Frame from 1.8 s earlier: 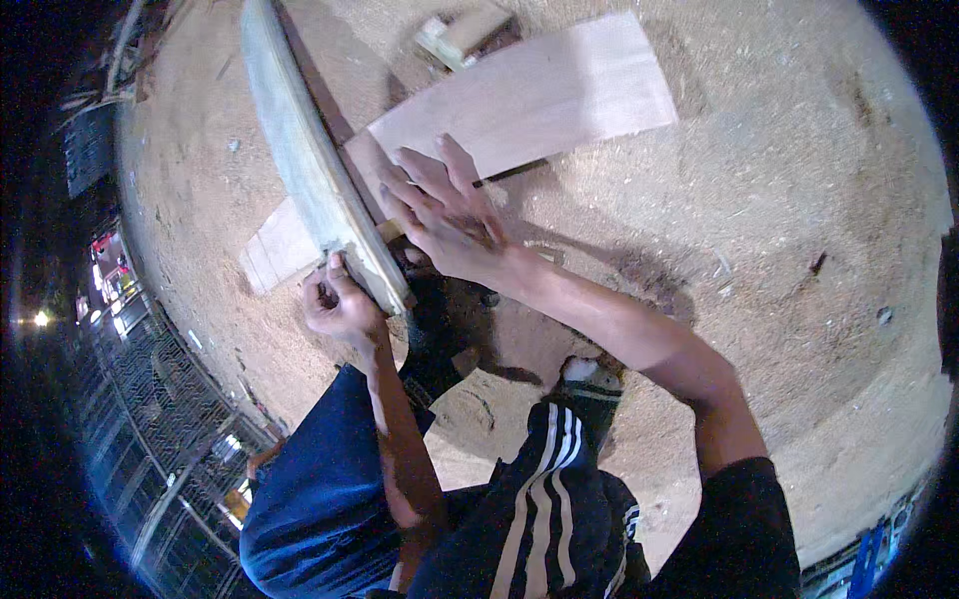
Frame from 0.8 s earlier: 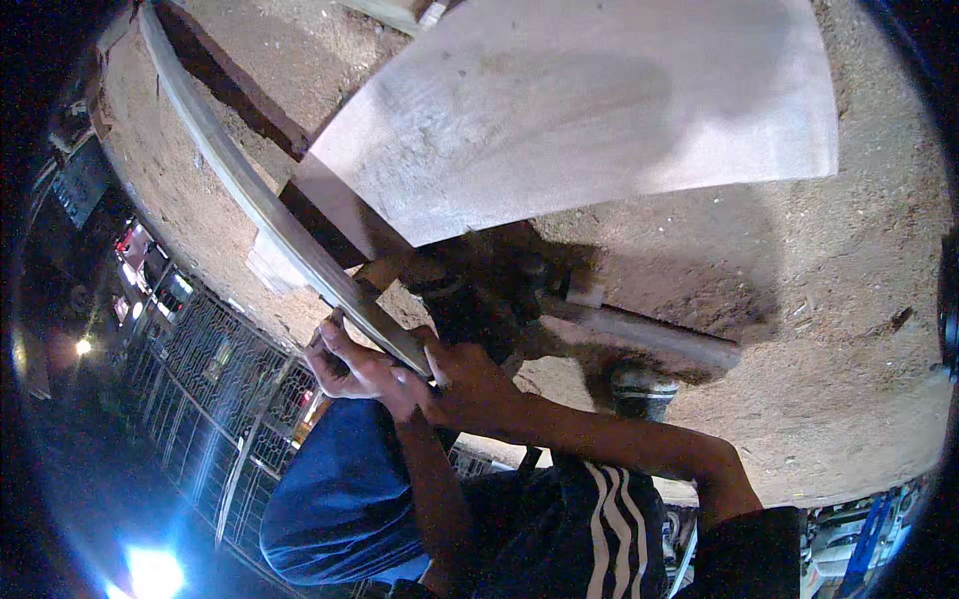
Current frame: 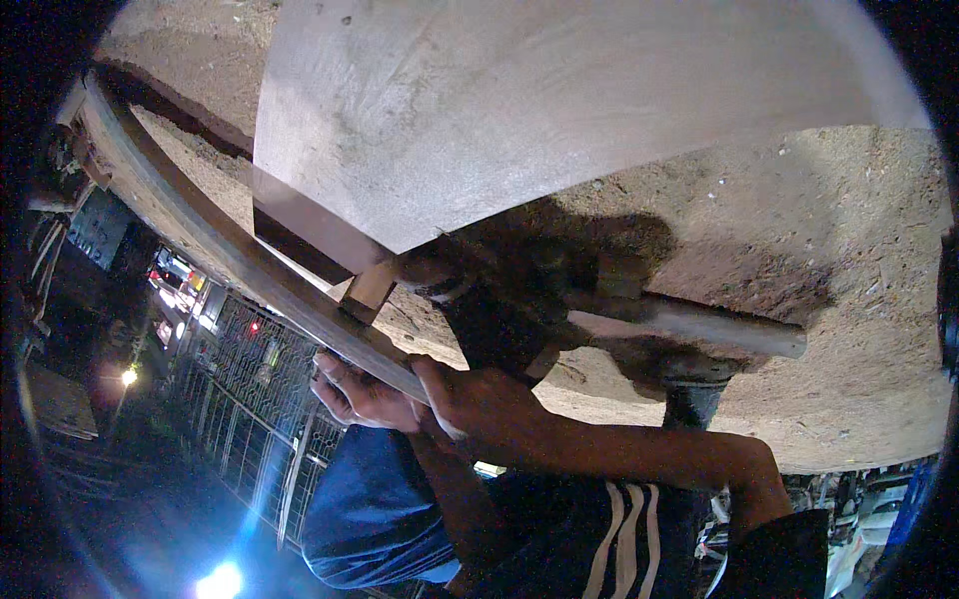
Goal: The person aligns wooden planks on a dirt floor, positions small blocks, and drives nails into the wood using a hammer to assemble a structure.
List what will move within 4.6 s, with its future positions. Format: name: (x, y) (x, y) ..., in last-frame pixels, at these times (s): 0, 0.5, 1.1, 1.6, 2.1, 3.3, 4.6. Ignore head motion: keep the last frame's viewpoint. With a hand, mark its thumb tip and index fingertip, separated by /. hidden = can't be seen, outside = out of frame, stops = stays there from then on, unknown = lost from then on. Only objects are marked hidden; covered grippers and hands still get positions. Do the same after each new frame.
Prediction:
ball-peen hammer with wooden handle: (659, 314) (659, 314) (659, 314) (659, 314) (659, 314) (676, 233) (562, 238)
left hand: (335, 356)/(331, 351) (357, 345)/(327, 346) (322, 357)/(335, 351) (327, 355)/(338, 351) (326, 354)/(333, 347) (348, 271)/(346, 273) (354, 272)/(339, 273)
right hand: (425, 417)/(421, 364) (422, 414)/(421, 367) (420, 408)/(426, 363) (423, 409)/(429, 369) (421, 409)/(429, 365) (688, 281)/(695, 232) (591, 375)/(503, 330)

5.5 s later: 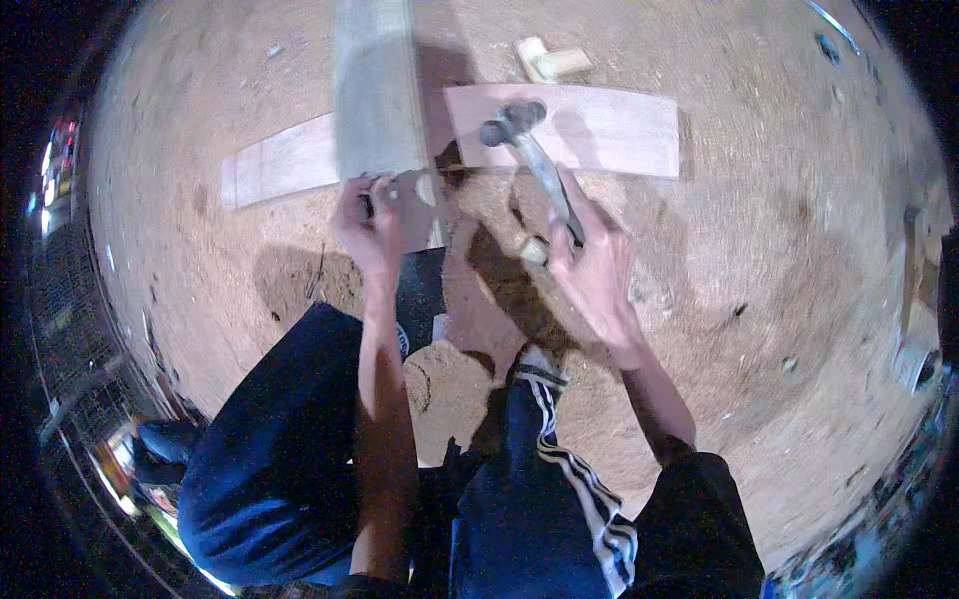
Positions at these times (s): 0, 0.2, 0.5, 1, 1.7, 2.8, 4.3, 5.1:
ball-peen hammer with wooden handle: (550, 180) (571, 158) (535, 196) (535, 196) (535, 196) (535, 196) (535, 196) (591, 124)
weathered grey wooden plank: (378, 90) (378, 90) (378, 90) (366, 81) (366, 76) (358, 69) (381, 57) (381, 57)
metal nail: (374, 183) (365, 184) (352, 185) (341, 171) hidden hidden (413, 165) (415, 158)
left hand: (382, 181)/(385, 186) (372, 174)/(376, 182) (342, 178)/(345, 192) (327, 176)/(328, 184) (301, 172)/(302, 181) (320, 175)/(322, 192) (383, 177)/(380, 175) (406, 171)/(401, 161)
right hand: (562, 219)/(566, 168) (598, 198)/(602, 155) (499, 237)/(502, 204) (370, 251)/(383, 231) (359, 268)/(386, 237) (347, 277)/(384, 227) (526, 211)/(545, 176) (563, 164)/(561, 110)

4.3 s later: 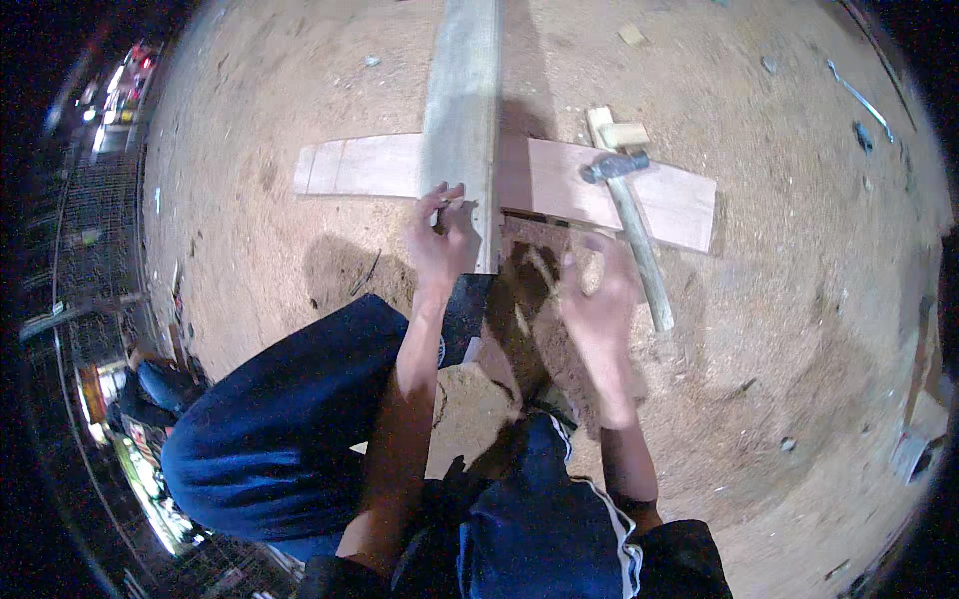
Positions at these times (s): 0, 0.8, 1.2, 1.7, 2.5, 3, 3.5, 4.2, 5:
ball-peen hammer with wooden handle: (635, 228) (608, 199) (481, 206) (452, 210) (458, 221) (447, 199) (456, 209) (478, 206) (470, 218)
left hand: (439, 210)/(437, 208) (459, 210)/(457, 200) (458, 215)/(453, 199) (455, 217)/(452, 202) (464, 213)/(462, 205) (458, 215)/(459, 204) (466, 218)/(461, 204) (481, 219)/(475, 203) (468, 212)/(465, 207)
right hand: (559, 263)/(580, 235) (596, 226)/(602, 179) (508, 227)/(471, 172) (497, 226)/(455, 169) (508, 236)/(461, 185) (498, 235)/(454, 179) (505, 234)/(461, 176) (526, 244)/(487, 184) (514, 244)/(478, 191)

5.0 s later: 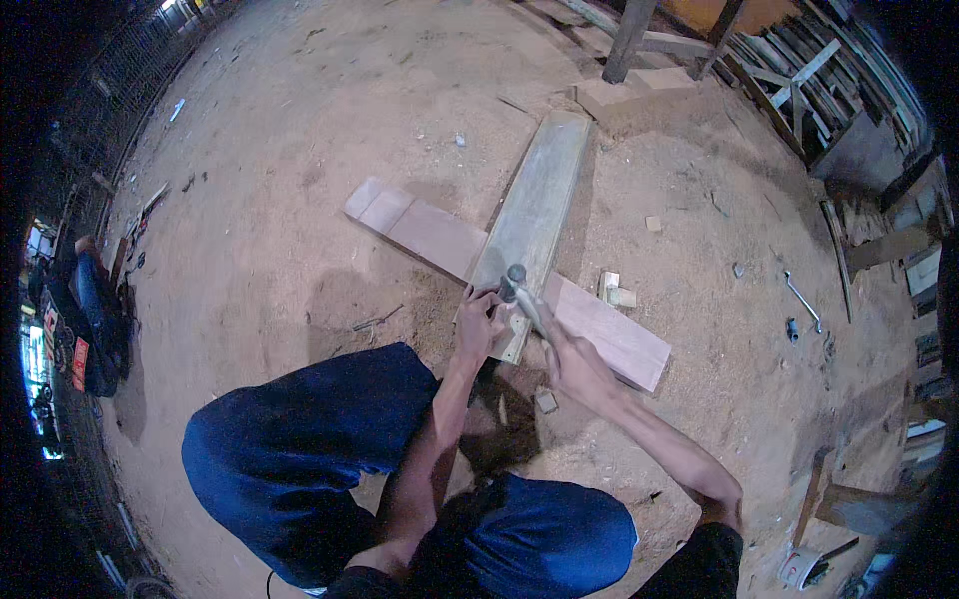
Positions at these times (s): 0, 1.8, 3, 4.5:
ball-peen hammer with wooden handle: (536, 319) (567, 338) (538, 320) (534, 322)
left hand: (503, 307)/(502, 302) (514, 313)/(501, 293) (529, 338)/(461, 282) unknown
right hand: (551, 348)/(544, 302) (562, 359)/(574, 317) (554, 342)/(544, 291) (553, 353)/(542, 304)

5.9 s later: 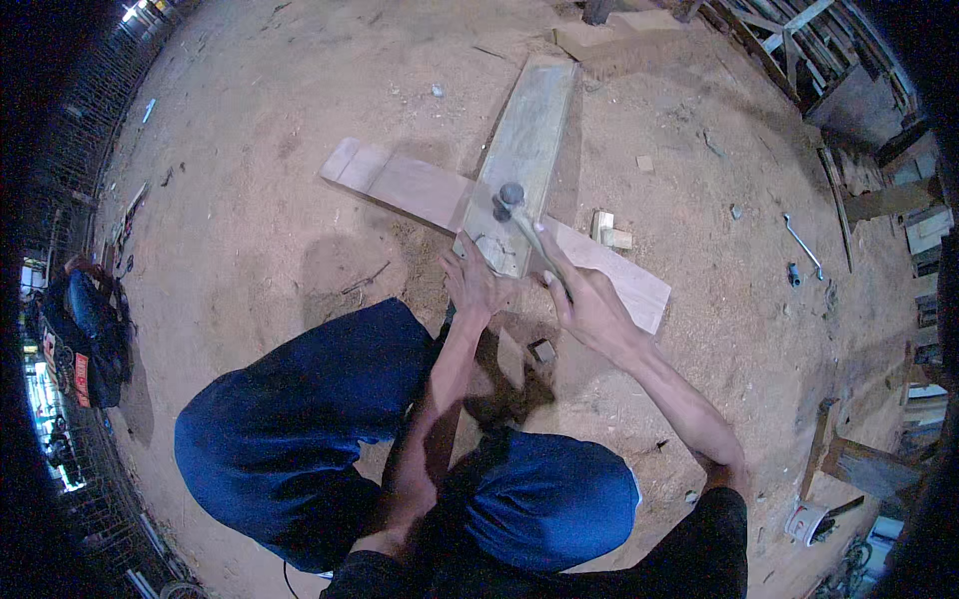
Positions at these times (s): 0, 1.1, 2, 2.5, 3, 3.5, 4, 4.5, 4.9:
ball-peen hammer with wooden handle: (539, 250) (533, 266) (521, 264) (524, 244) (540, 237) (545, 250) (588, 362) (601, 328) (591, 299)
weathered grey wooden plank: (524, 154) (524, 154) (524, 154) (524, 154) (524, 154) (524, 154) (552, 189) (517, 171) (537, 183)
left hand: (533, 284)/(458, 232) (522, 285)/(451, 231) (523, 292)/(451, 236) (513, 283)/(441, 233) (526, 282)/(448, 232) (515, 282)/(440, 235) (494, 276)/(454, 237) (457, 257)/(404, 213) (487, 268)/(429, 217)
right hand: (556, 281)/(546, 225) (545, 291)/(535, 238) (553, 302)/(534, 252) (544, 282)/(535, 225) (552, 277)/(548, 215) (556, 282)/(556, 226) (581, 375)/(607, 346) (597, 350)/(630, 326) (587, 323)/(613, 295)

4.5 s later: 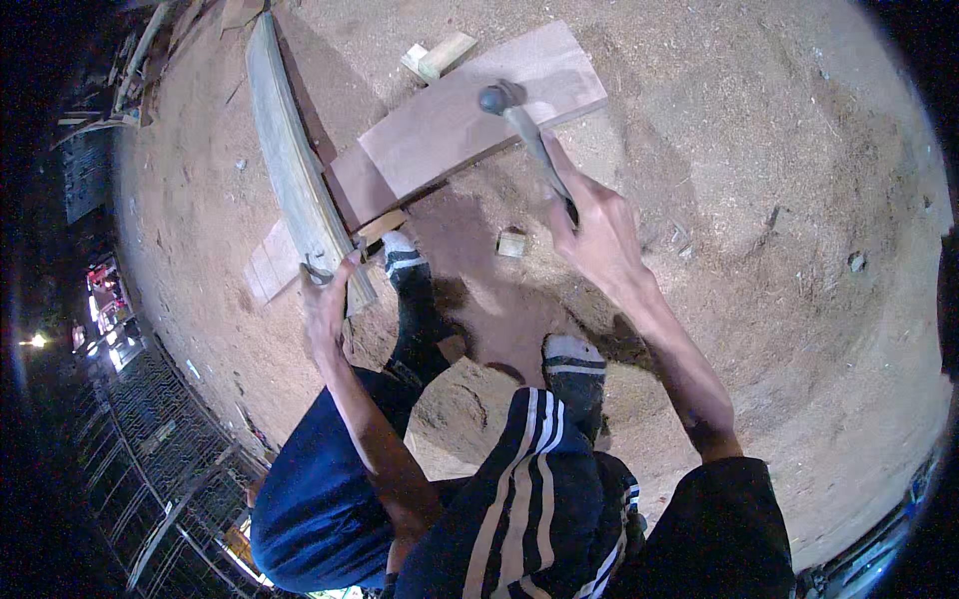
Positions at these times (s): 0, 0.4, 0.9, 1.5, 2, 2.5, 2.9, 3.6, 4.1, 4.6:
ball-peen hammer with wooden handle: (542, 159) (511, 134) (536, 140) (536, 140) (527, 122) (447, 243) (429, 266) (433, 268) (421, 255) (420, 261)
weathered grey wooden plank: (294, 157) (289, 159) (237, 197) (247, 207) (238, 204) (259, 186) (262, 184) (250, 199) (262, 183) (245, 205)
left hand: (354, 259)/(310, 266) (371, 245)/(316, 252) (380, 232)/(327, 248) (371, 233)/(361, 213) (364, 243)/(362, 243) (420, 223)/(451, 198) (418, 228)/(437, 200) (415, 237)/(426, 227) (433, 225)/(441, 215) (415, 241)/(427, 232)
right hand: (556, 195)/(554, 131) (528, 167)/(509, 113) (372, 214)/(395, 188) (399, 193)/(415, 160) (528, 170)/(541, 130) (458, 287)/(448, 227) (459, 301)/(414, 243) (465, 301)/(411, 251) (459, 303)/(408, 245) (455, 309)/(406, 250)

